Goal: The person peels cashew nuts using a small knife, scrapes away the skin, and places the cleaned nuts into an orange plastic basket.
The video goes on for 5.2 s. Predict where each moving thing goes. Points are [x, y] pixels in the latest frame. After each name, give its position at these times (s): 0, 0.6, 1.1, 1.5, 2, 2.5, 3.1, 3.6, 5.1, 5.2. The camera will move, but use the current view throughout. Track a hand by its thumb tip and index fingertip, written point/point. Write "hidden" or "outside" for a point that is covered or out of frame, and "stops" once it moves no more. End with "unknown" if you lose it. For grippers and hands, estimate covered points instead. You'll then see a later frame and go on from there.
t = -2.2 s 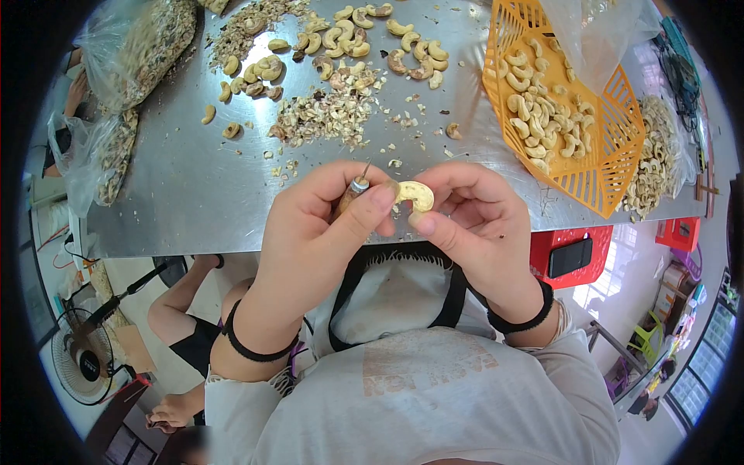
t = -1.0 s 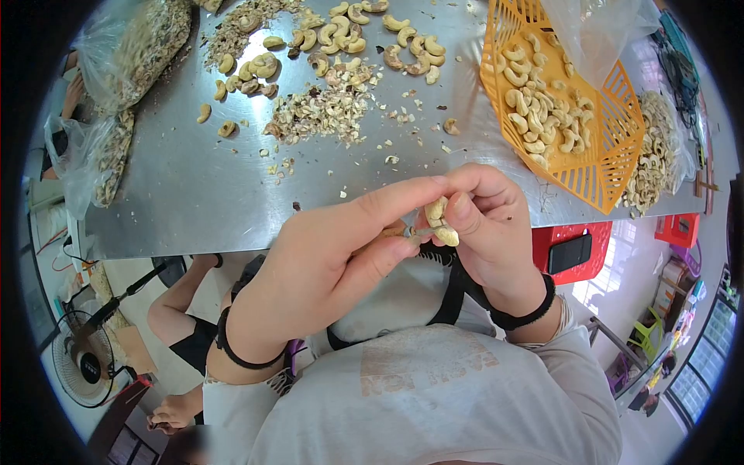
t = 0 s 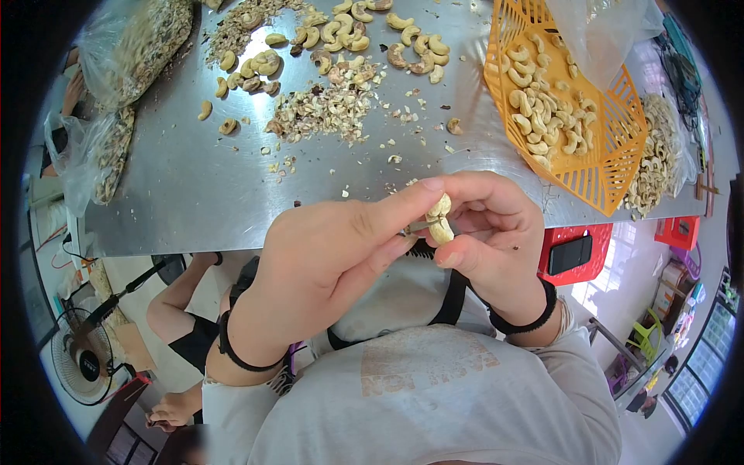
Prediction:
small wooden-handled knife: [407, 229] [408, 214] [410, 201] [391, 182] hidden hidden hidden [351, 132] [392, 189] [398, 193]
plump pale cashew nut: [439, 219] [435, 210] [432, 201] [424, 181] [440, 177] hidden hidden hidden hidden hidden
small cashew nut with dark spot: hidden hidden hidden hidden hidden hidden hidden [403, 155] [430, 177] [429, 178]
left hand: [397, 242]/[425, 192] [386, 225]/[424, 190] [398, 215]/[424, 168] [383, 201]/[397, 155] [388, 201]/[408, 160] [260, 71]/[262, 51] [341, 53]/[330, 38] [383, 144]/[389, 142] [387, 203]/[403, 152] [391, 209]/[408, 153]
right hand: [429, 260]/[431, 186] [435, 241]/[424, 179] [455, 219]/[423, 173] [458, 180]/[411, 170] [463, 181]/[429, 174] [619, 139]/[636, 108] [490, 192]/[491, 162] [426, 195]/[426, 154] [443, 195]/[451, 178] [442, 194]/[451, 181]

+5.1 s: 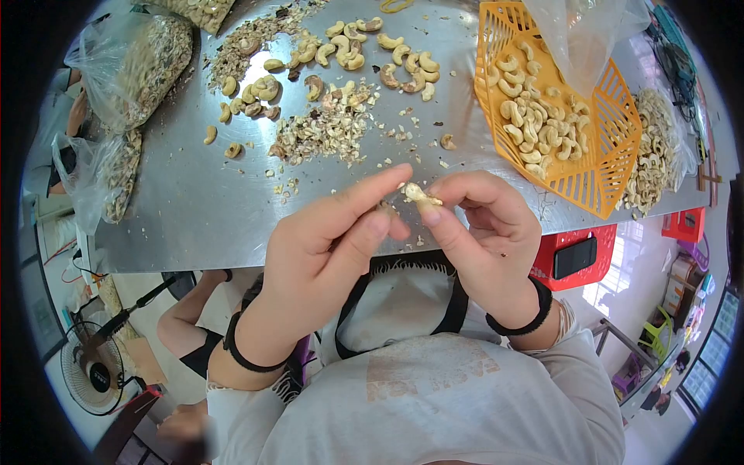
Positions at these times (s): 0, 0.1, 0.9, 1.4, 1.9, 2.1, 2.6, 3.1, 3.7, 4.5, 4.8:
small wooden-handled knife: [385, 209] [390, 213] [381, 200] [370, 219] [394, 225] [393, 222] [370, 213] [367, 224] [212, 112] [222, 134] [234, 155]
small cashew nut with dark spot: [420, 195] [419, 196] [417, 200] [413, 213] [417, 222] [415, 217] [408, 213] [436, 201] hidden hidden hidden
pale cashew nut: hidden hidden hidden hidden hidden hidden hidden hidden hidden [242, 129] [255, 138]
left hand: [380, 223]/[394, 173] [384, 227]/[398, 174] [370, 204]/[398, 179] [394, 230]/[394, 202] [393, 235]/[411, 180] [390, 228]/[408, 180] [395, 219]/[399, 202] [390, 237]/[393, 203] [224, 108]/[218, 92] [250, 140]/[236, 124] [263, 161]/[248, 145]
right hand: [432, 212]/[439, 196] [432, 211]/[439, 199] [427, 216]/[429, 193] [423, 221]/[419, 193] [434, 211]/[413, 200] [430, 211]/[412, 200] [419, 237]/[422, 211] [444, 218]/[445, 194] [609, 182]/[616, 164] [479, 309]/[481, 303] [486, 328]/[491, 324]

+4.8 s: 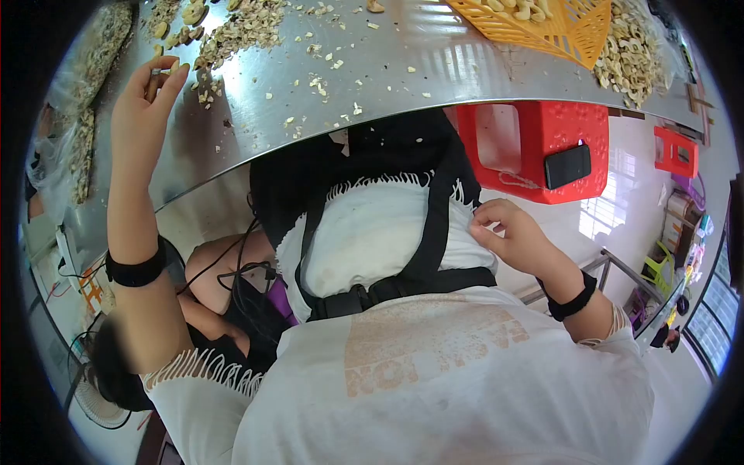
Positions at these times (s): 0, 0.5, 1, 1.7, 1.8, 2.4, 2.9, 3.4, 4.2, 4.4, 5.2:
small wooden-handled knife: [157, 76] [167, 77] [165, 81] [168, 82] [173, 86] [169, 98] [163, 164] [144, 172] [140, 179] stops
pale cashew nut: [177, 55] [196, 63] [192, 65] [194, 66] hidden hidden hidden [150, 157] [149, 161] [149, 160] hidden
left hand: [182, 70]/[172, 66] [189, 72]/[182, 68] [189, 78]/[182, 74] [194, 74]/[190, 71] [195, 79]/[192, 66] [176, 101]/[169, 90] [174, 169]/[176, 155] [152, 162]/[158, 156] [152, 163]/[157, 157] [152, 165]/[157, 159] [152, 156]/[157, 150]
right hand: [473, 232]/[479, 228] [483, 245]/[485, 244] [485, 251]/[479, 265] [479, 264]/[478, 249] [486, 256]/[484, 252] [479, 230]/[477, 229] [454, 178]/[451, 197] [459, 195]/[449, 193] [459, 186]/[455, 183] [449, 185]/[444, 183] [465, 176]/[460, 174]

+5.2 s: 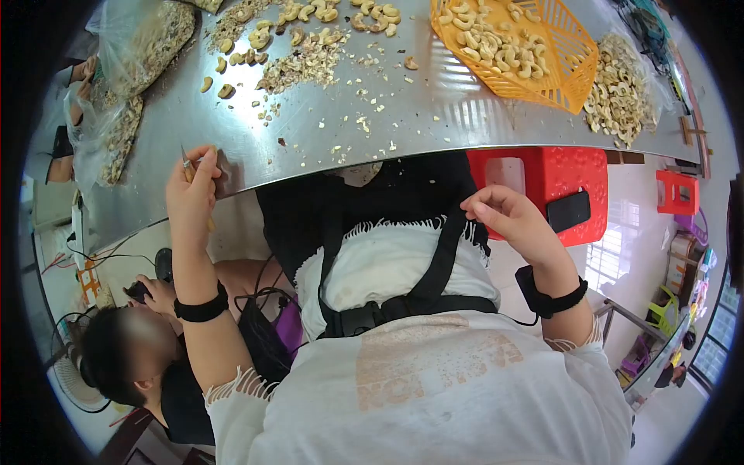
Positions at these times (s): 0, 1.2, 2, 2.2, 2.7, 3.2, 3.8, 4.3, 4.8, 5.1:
small wooden-handled knife: [188, 169] [189, 168] [197, 165] [190, 170] [195, 172] [194, 169] [229, 121] [223, 69] [228, 64] [222, 61]
pale cashew nut: hidden hidden hidden hidden hidden [207, 154] [255, 103] [259, 49] [263, 42] [267, 37]
left hand: [209, 152]/[212, 150] [208, 151]/[211, 146] [215, 157]/[216, 151] [205, 155]/[207, 154] [211, 156]/[211, 156] [211, 156]/[213, 155] [257, 123]/[257, 99] [255, 62]/[256, 33] [269, 55]/[271, 22] [253, 49]/[263, 15]
right hand: [474, 205]/[470, 206] [468, 201]/[464, 200] [469, 199]/[465, 201] [469, 188]/[464, 191] [457, 189]/[452, 191] [426, 193]/[422, 192] [306, 140]/[300, 143] [280, 52]/[270, 65] [276, 36]/[269, 38] [280, 34]/[272, 40]

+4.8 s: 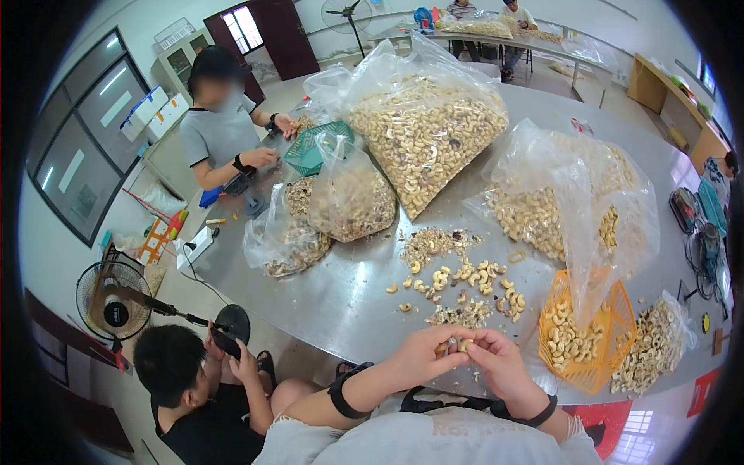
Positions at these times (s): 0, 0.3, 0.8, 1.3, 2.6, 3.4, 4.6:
small wooden-handled knife: [446, 346] [447, 349] [452, 353] hidden [461, 356] stops
right hand: [472, 346]/[466, 336] [475, 348]/[468, 341] [477, 352]/[472, 345] [478, 353]/[470, 343] [470, 362]/[471, 345] stops

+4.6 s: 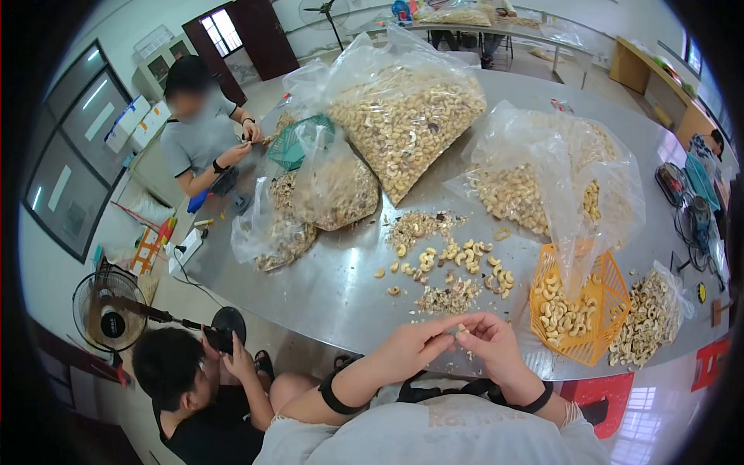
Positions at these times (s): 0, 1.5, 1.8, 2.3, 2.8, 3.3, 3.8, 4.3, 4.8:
small wooden-handled knife: [451, 331] hidden hidden [446, 330] [450, 331] [453, 328] [459, 336] [466, 345] [461, 340]
pale cashew nut: [462, 329] [459, 329] [461, 328] [457, 326] [459, 330] [461, 326] [465, 327] [479, 336] [478, 332]
left hand: [450, 341]/[466, 316] [438, 348]/[459, 332] [441, 347]/[463, 326] [448, 340]/[464, 315] [450, 343]/[465, 321] [454, 336]/[468, 312] [454, 334]/[464, 310] [462, 351]/[474, 313] [456, 346]/[470, 314]
right hand: [460, 335]/[459, 323] [464, 333]/[459, 321] [465, 332]/[462, 321] [459, 331]/[459, 320] [459, 337]/[460, 326] [460, 333]/[461, 321] [461, 336]/[464, 319] [476, 351]/[479, 329] [482, 342]/[478, 321]

